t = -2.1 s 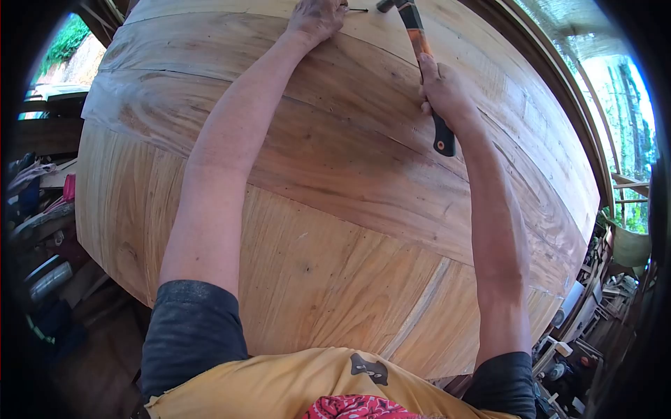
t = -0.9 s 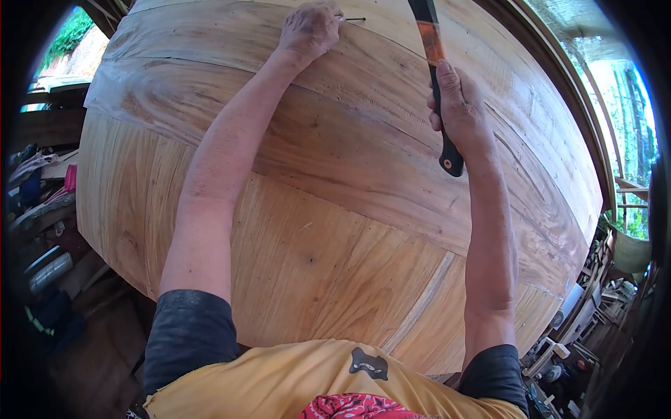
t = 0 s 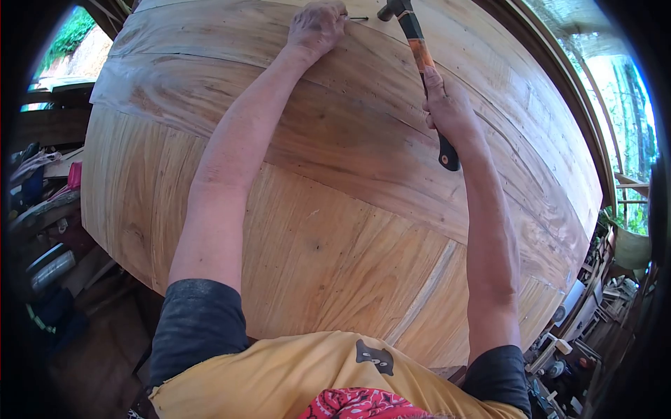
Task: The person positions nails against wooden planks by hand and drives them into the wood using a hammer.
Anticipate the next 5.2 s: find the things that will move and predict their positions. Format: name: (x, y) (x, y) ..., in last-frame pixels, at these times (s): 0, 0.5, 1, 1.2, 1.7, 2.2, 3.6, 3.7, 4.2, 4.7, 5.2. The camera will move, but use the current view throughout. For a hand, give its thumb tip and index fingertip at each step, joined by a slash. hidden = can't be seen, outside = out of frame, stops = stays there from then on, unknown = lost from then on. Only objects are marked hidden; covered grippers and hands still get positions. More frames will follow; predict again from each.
orange and black claw hammer: (423, 59) (431, 152) (434, 151) (435, 150) (439, 153) (439, 153) (430, 147) (430, 149) (427, 145) (336, 18) outside
long metal nail: (355, 19) (357, 19) (358, 21) (357, 17) (321, 53) (314, 77) outside outside outside stops
left hand: (343, 16)/(336, 15) (343, 19)/(339, 19) (347, 22)/(345, 19) (347, 14)/(339, 13) (308, 52)/(305, 51) (303, 85)/(299, 82) outside outside outside outside outside
right hand: (427, 67)/(430, 104) (426, 173)/(436, 186) (421, 176)/(437, 185) (422, 178)/(438, 182) (427, 176)/(439, 179) (424, 178)/(437, 181) (419, 158)/(420, 176) (419, 158)/(419, 178) (416, 156)/(414, 179) (332, 25)/(336, 54) outside

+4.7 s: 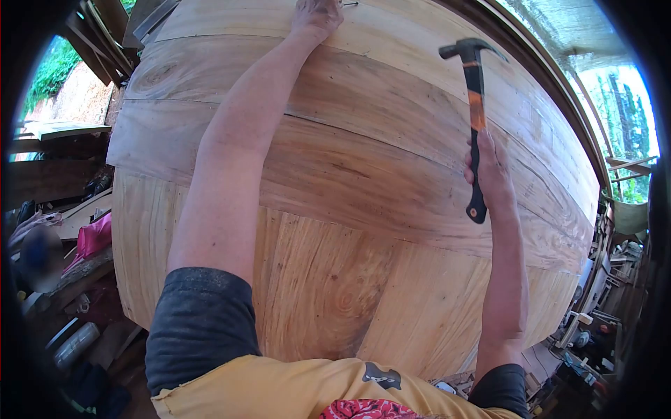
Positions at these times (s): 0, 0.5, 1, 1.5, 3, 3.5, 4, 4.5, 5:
orange and black claw hammer: (477, 114) (400, 20) (397, 18) (448, 103) (409, 47) (423, 92) (430, 120) (472, 47) (448, 48)
long metal nail: (349, 4) (349, 5) (348, 5) (351, 4) (342, 22) (341, 23) (335, 42) stops
left hand: (335, 3)/(334, 3) (335, 2)/(334, 3) (339, 1)/(337, 3) (341, 4)/(337, 9) (329, 20)/(327, 19) (330, 19)/(327, 19) (318, 42)/(317, 41) stops
right hand: (483, 127)/(470, 146) (405, 25)/(412, 54) (404, 23)/(412, 54) (453, 114)/(456, 139) (416, 56)/(416, 86) (429, 103)/(426, 133) (433, 134)/(431, 161) (472, 69)/(444, 100) (437, 69)/(422, 103)

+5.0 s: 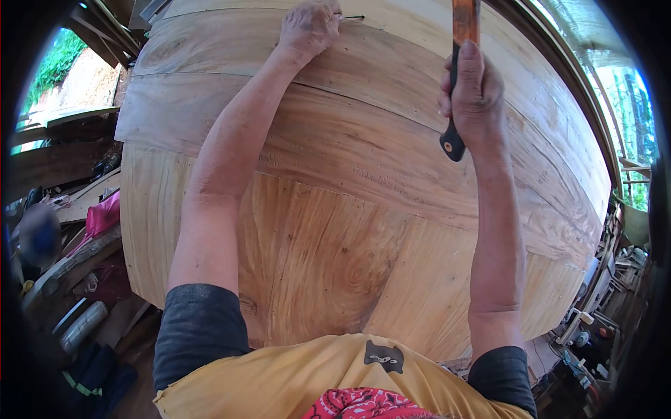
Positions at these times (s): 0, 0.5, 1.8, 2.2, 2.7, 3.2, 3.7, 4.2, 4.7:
orange and black claw hammer: (467, 23) (475, 180) (475, 182) (475, 183) (473, 181) (473, 178) (466, 171) (262, 199) (277, 192)
long metal nail: (352, 18) (355, 17) (379, 147) (297, 218) (260, 106) (234, 67) (240, 286) (102, 246) (97, 242)
left hand: (334, 14)/(331, 12) (343, 14)/(339, 14) (360, 149)/(357, 148) (283, 229)/(280, 225) (245, 115)/(244, 110) (222, 75)/(222, 73) (236, 286)/(229, 283) (104, 247)/(101, 249) (97, 246)/(95, 245)
right hand: (456, 42)/(440, 76) (473, 198)/(468, 210) (466, 208)/(470, 208) (465, 210)/(468, 206) (459, 203)/(467, 210) (456, 195)/(468, 198) (442, 186)/(447, 203) (252, 205)/(258, 221) (261, 200)/(271, 219)

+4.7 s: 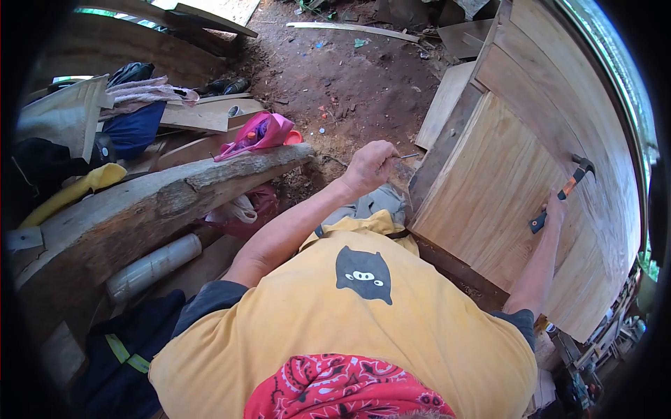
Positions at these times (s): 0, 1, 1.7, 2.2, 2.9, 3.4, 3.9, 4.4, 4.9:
orange and black claw hammer: (569, 186) (569, 188) (575, 128) (573, 82) (550, 26) (564, 15) (578, 13) (542, 26) (551, 40)
long metal nail: (408, 156) (481, 40) outside outside outside outside outside outside (538, 1)
left hand: (395, 160)/(393, 157) (469, 36)/(471, 35) outside outside outside outside outside outside outside
right hand: (553, 186)/(551, 198) (560, 185)/(555, 198) (567, 122)/(562, 126) (568, 77)/(559, 81) (552, 23)/(542, 29) (561, 9)/(553, 15) (572, 8)/(562, 11) (543, 25)/(540, 35) (552, 38)/(541, 40)

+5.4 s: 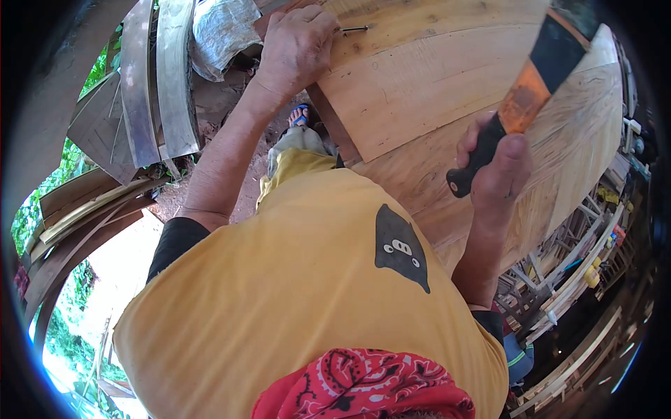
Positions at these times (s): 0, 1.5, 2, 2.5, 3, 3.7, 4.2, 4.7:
orange and black claw hammer: (523, 102) (477, 113) (437, 111) (446, 118) (440, 130) (481, 147) (468, 137) (461, 146)
long metal nail: (352, 29) (377, 36) (375, 36) (379, 38) (317, 46) (330, 57) (330, 57) (373, 58)
left hand: (333, 32)/(329, 30) (358, 39)/(355, 36) (358, 32)/(355, 31) (365, 44)/(363, 43) (290, 52)/(294, 46) (303, 63)/(311, 56) (308, 60)/(310, 57) (345, 61)/(345, 57)
right hand: (525, 132)/(480, 119) (481, 135)/(455, 142) (444, 130)/(443, 140) (446, 139)/(442, 149) (441, 151)/(426, 162) (458, 173)/(440, 157) (446, 149)/(430, 150) (458, 166)/(436, 174)

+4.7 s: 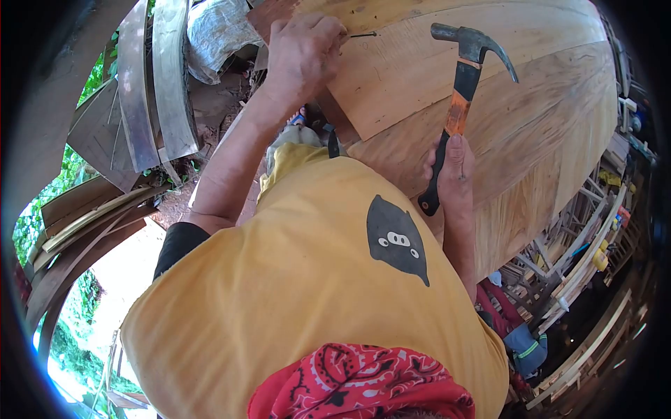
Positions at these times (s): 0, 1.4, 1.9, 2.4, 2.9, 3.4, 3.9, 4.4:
orange and black claw hammer: (457, 115) (437, 103) (463, 125) (540, 96) (512, 74) (486, 95) (482, 121) (481, 109)
long metal nail: (362, 35) (368, 36) (417, 18) (431, 11) (431, 11) (430, 12) (402, 11) outside
left hand: (334, 40)/(334, 36) (350, 33)/(347, 31) (399, 15)/(398, 13) (419, 6)/(414, 3) (421, 6)/(415, 4) (415, 8)/(414, 5) (383, 10)/(382, 6) outside
right hand: (456, 134)/(435, 146) (438, 113)/(440, 130) (455, 142)/(446, 148) (530, 113)/(513, 109) (507, 93)/(495, 107) (478, 118)/(476, 128) (465, 134)/(460, 145) (478, 123)/(460, 131)

